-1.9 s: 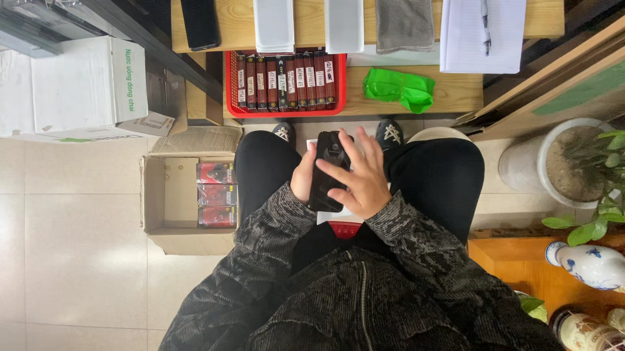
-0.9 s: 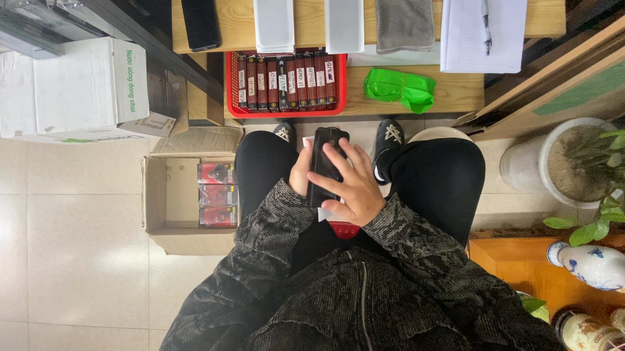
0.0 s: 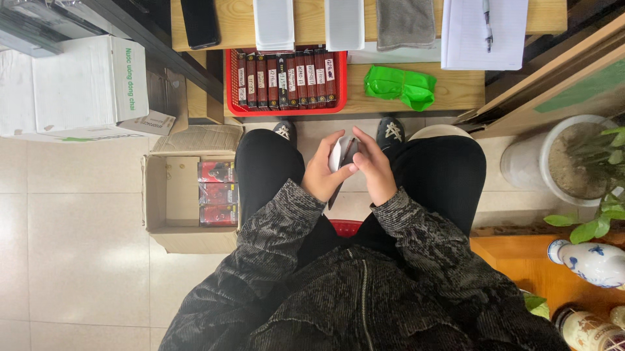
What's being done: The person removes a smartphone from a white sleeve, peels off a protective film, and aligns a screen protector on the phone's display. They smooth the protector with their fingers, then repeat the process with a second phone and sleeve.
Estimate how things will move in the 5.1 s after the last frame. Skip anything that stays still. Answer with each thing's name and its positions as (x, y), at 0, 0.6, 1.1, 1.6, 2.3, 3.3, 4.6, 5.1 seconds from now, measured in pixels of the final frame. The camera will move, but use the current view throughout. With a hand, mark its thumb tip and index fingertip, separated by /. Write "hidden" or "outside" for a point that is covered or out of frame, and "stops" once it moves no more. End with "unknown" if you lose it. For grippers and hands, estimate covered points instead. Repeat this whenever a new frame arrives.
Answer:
black glass screen protector: (343, 168) (378, 169) (383, 173) (400, 161) (403, 140) (388, 146) hidden hidden
white paper sleeve: (335, 164) (336, 172) (335, 168) (340, 161) (346, 158) (346, 166) (346, 179) (345, 180)
left hand: (360, 167)/(343, 132) (331, 150)/(341, 151) (332, 150)/(331, 162) (343, 157)/(333, 166) (345, 160)/(341, 164) (349, 168)/(350, 163) (359, 159)/(352, 164) (357, 160)/(349, 165)
right hand: (358, 157)/(359, 131) (408, 135)/(374, 125) (416, 144)/(373, 130) (443, 135)/(402, 117) (458, 130)/(432, 120) (414, 135)/(419, 126) (351, 161)/(352, 155) (346, 165)/(348, 162)

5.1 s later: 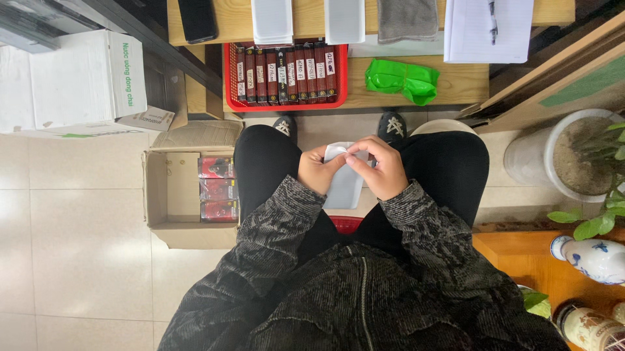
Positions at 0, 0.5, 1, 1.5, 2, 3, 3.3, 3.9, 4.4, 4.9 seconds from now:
white paper sleeve: (345, 176) (335, 165) (325, 158) (352, 159) (370, 161) (256, 2) outside outside stops
white paper sleeve: (345, 20) (345, 20) (345, 20) (345, 20) (345, 20) (345, 20) (345, 20) (345, 20) (330, 33) (328, 33)
left hand: (357, 156)/(350, 161) (333, 142)/(329, 148) (285, 129)/(302, 119) (346, 156)/(346, 159) (361, 172)/(358, 173) (250, 41)/(249, 16) (253, 37)/(254, 19) (335, 59)/(322, 53) (332, 60)/(324, 77) (326, 73)/(327, 81)
right hand: (346, 161)/(349, 158) (335, 174)/(340, 152) (326, 186)/(329, 195) (346, 155)/(348, 176) (383, 130)/(375, 146) (322, 201)/(317, 193) (323, 205)/(318, 190) (323, 125)/(321, 105) (329, 83)/(329, 79) (342, 59)/(350, 57)

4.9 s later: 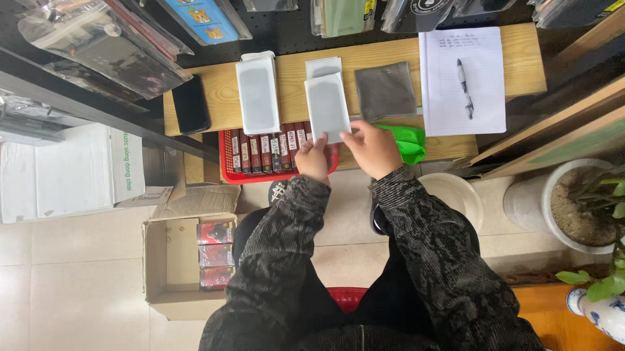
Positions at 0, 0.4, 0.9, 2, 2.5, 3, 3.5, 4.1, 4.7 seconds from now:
white paper sleeve: (328, 108) (353, 108) (335, 144) (338, 139) (377, 174) (386, 189) (386, 191) (371, 182) (356, 162)
black glass screen protector: hidden hidden hidden (337, 89) (393, 134) (399, 136) (430, 127) (378, 165) (357, 156)
left hand: (325, 141)/(326, 148) (338, 150)/(333, 152) (313, 123)/(345, 95) (324, 122)/(356, 121) (386, 166)/(399, 164) (391, 176)/(417, 168) (384, 170)/(419, 178) (361, 146)/(401, 157) (325, 128)/(356, 122)
right hand: (342, 137)/(349, 132) (351, 135)/(350, 154) (328, 178)/(331, 192) (347, 165)/(343, 163) (396, 125)/(391, 131) (427, 108)/(392, 103) (489, 88)/(446, 80) (408, 116)/(376, 109) (381, 151)/(377, 101)

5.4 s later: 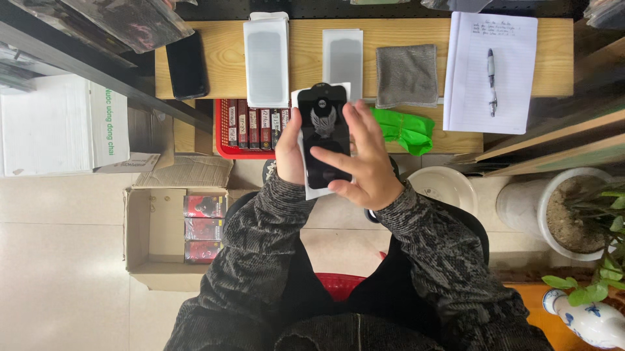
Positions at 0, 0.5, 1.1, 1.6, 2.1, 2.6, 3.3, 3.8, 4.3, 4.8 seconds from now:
white paper sleeve: (324, 142) (304, 134) (335, 156) (316, 143) (307, 139) (332, 157) (314, 144) (325, 154) (339, 166) (336, 162)
black glass screen protector: (325, 137) (305, 129) (343, 153) (315, 137) (306, 132) (339, 155) (314, 138) (331, 149) (349, 164) (341, 159)
left hand: (294, 112)/(341, 103) (272, 106)/(326, 100) (319, 123)/(351, 119) (286, 109)/(325, 103) (274, 110)/(325, 107) (321, 134)/(353, 129) (286, 111)/(336, 113) (307, 111)/(350, 113) (338, 129)/(357, 117) (326, 125)/(360, 119)
right hand: (335, 194)/(313, 159) (321, 219)/(300, 180) (345, 172)/(340, 126) (312, 217)/(294, 179) (313, 223)/(293, 189) (355, 164)/(345, 123) (306, 231)/(289, 196) (327, 193)/(310, 159) (355, 167)/(348, 124) (354, 155)/(354, 112)

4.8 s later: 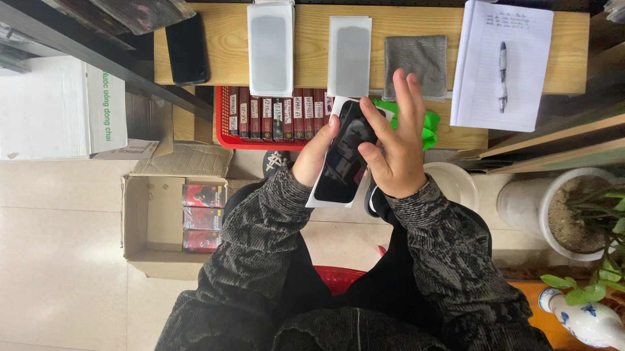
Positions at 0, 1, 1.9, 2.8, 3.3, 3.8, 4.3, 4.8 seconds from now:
white paper sleeve: (342, 155) (341, 149) (324, 136) (294, 121) stops
black glass screen protector: (347, 152) (342, 144) (326, 132) (290, 118) (292, 118) (297, 120) stops
left hand: (333, 116)/(368, 111) (314, 109)/(365, 117) (291, 104)/(346, 101) (250, 104)/(302, 85) (250, 100)/(301, 87) (257, 104)/(313, 91) stops
right hand: (361, 149)/(362, 104) (366, 143)/(372, 96) (362, 151)/(350, 120) (351, 172)/(333, 155) (337, 189)/(323, 165) (323, 206)/(310, 175) (322, 206)/(308, 176) (326, 188)/(315, 169)

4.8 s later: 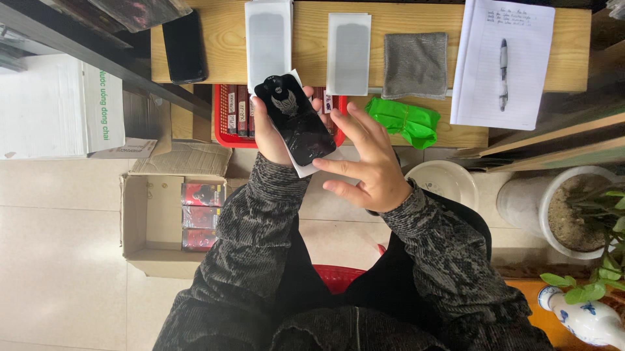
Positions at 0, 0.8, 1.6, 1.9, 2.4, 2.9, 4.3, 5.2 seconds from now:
right hand: (324, 188)/(314, 168) (333, 172)/(330, 158) (338, 164)/(339, 155) (338, 164)/(339, 155) (335, 168)/(337, 158) (327, 182)/(322, 167) (320, 197)/(309, 178) (317, 196)/(306, 173)

